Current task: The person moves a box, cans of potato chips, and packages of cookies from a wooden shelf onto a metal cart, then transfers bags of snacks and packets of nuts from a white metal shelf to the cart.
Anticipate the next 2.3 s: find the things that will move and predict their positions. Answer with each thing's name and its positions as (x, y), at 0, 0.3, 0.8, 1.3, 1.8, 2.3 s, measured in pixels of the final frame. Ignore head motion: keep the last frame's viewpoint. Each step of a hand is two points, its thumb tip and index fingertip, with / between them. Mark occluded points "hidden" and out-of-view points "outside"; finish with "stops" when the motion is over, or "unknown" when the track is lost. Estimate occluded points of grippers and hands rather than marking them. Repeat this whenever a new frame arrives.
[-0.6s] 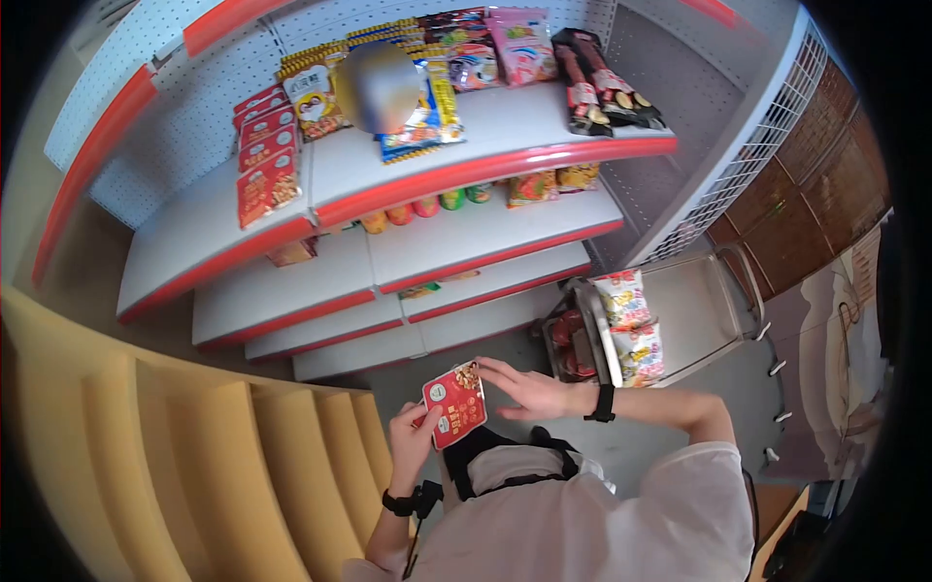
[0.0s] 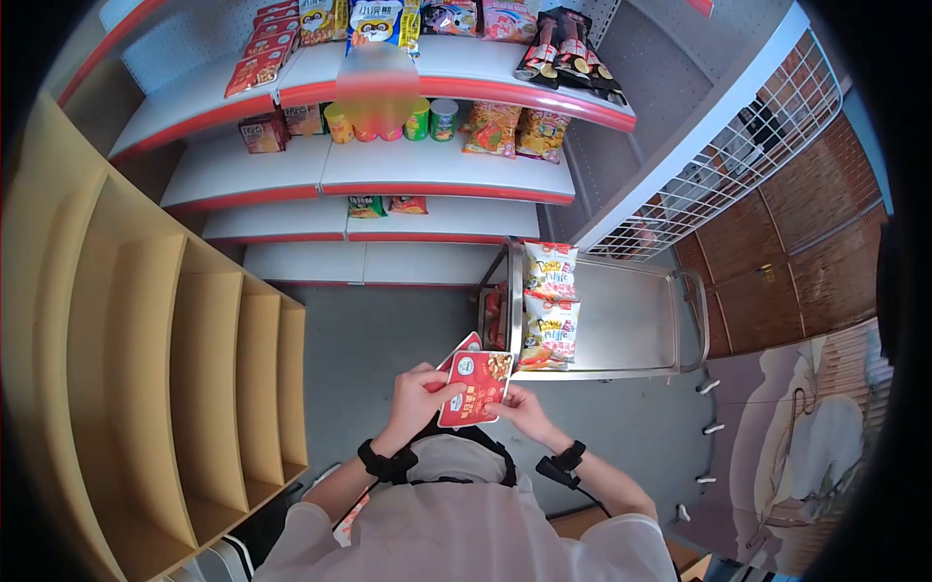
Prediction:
red nut packet: (476, 387) (552, 364) (617, 317) (588, 289) (577, 274) (582, 270)
red nut packet: (459, 356) (453, 373) (429, 391) (517, 395) (525, 393) (521, 380)
left hand: (461, 387)/(454, 378) (445, 377)/(444, 359) (420, 394)/(406, 371) (509, 400)/(506, 400) (516, 396)/(513, 397) (514, 389)/(512, 387)
right hand: (488, 407)/(483, 393) (565, 381)/(564, 375) (623, 325)/(626, 322) (595, 293)/(594, 294) (587, 286)/(589, 277) (596, 277)/(603, 264)

